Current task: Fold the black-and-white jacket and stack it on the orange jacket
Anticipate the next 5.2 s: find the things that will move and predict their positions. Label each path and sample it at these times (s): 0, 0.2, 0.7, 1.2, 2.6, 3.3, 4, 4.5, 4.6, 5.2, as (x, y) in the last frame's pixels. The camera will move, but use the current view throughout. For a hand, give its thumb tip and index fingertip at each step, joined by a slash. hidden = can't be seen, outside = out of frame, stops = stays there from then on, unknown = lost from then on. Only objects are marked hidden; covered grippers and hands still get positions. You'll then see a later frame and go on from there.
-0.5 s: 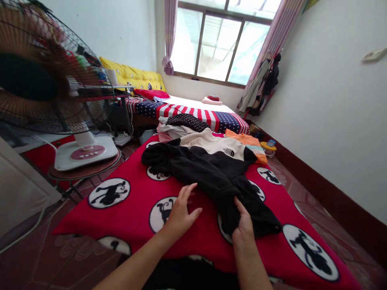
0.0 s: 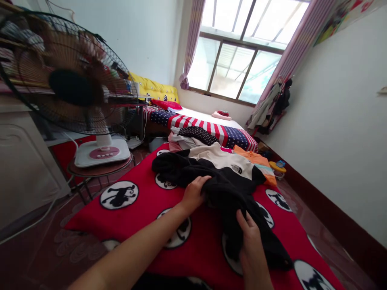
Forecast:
black-and-white jacket: (221, 185) (219, 183) (204, 195) (207, 195) (213, 201) (215, 202) (203, 203) stops
left hand: (204, 191)/(212, 179) (182, 172)/(191, 170) (133, 203)/(137, 201) (152, 219)/(163, 211) (146, 207)/(145, 210) (191, 220)/(205, 212) (169, 157)/(164, 144) (163, 143)/(163, 141) (161, 143)/(162, 139) (163, 173)/(165, 175)
right hand: (236, 210)/(234, 202) (230, 212)/(232, 203) (264, 226)/(266, 223) (269, 256)/(264, 235) (321, 287)/(310, 279) (279, 218)/(282, 223) (241, 208)/(237, 205) stops

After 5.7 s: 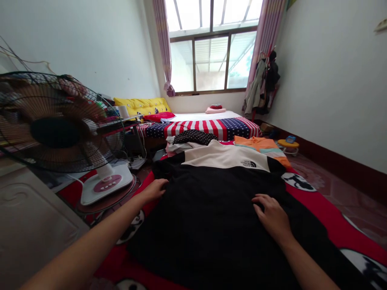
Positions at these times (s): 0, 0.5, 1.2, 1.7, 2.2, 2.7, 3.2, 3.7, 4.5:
black-and-white jacket: (213, 209) (212, 209) (214, 210) (214, 211) (213, 211) (213, 213) (214, 211) (221, 210) (217, 197)
right hand: (256, 204)/(252, 202) (256, 204)/(252, 203) (256, 204)/(252, 203) (256, 204)/(252, 203) (256, 204)/(252, 203) (256, 204)/(253, 204) (257, 204)/(252, 203) (258, 205)/(253, 204) (273, 174)/(277, 173)

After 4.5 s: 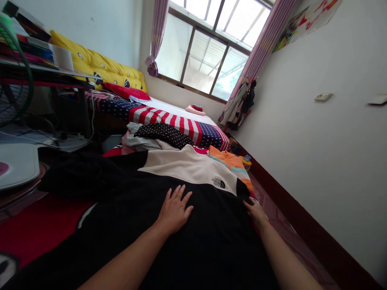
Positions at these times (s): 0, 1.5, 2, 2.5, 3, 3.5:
left hand: (192, 207)/(192, 193) (185, 190)/(185, 180) (192, 211)/(195, 199) (192, 210)/(195, 198) (193, 209)/(194, 195) (179, 187)/(176, 173)
right hand: (240, 200)/(243, 199) (258, 169)/(257, 164) (252, 206)/(248, 200) (202, 187)/(202, 182) (195, 179)/(202, 173) (191, 184)/(194, 176)

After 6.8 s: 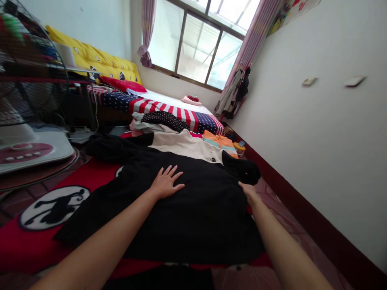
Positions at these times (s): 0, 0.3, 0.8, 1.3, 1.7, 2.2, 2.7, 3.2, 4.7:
right hand: (237, 177)/(239, 184) (242, 200)/(241, 198) (239, 214)/(238, 211) (249, 201)/(250, 206) (246, 218)/(245, 216) (250, 223)/(256, 225) (221, 207)/(221, 201) (218, 190)/(217, 184) (195, 179)/(196, 172)

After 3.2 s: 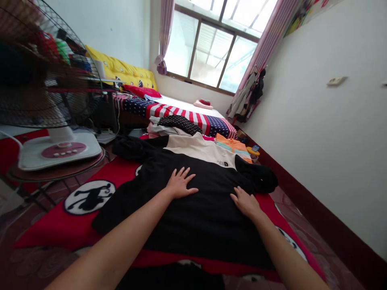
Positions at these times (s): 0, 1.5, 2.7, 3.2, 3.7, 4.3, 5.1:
black-and-white jacket: (193, 192) (187, 192) (189, 192) (189, 192) (192, 192) (201, 193) (200, 195)
left hand: (198, 190)/(195, 174) (132, 174)/(133, 182) (169, 172)/(167, 164) unknown
right hand: (230, 193)/(230, 188) (207, 182)/(208, 175) unknown

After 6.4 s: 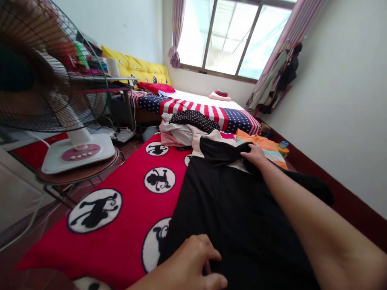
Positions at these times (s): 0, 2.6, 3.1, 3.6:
black-and-white jacket: (233, 205) (235, 188) (229, 188) (230, 188)
left hand: (224, 279)/(226, 257) (218, 152)/(215, 144) (209, 151)/(205, 142) (210, 156)/(215, 147)

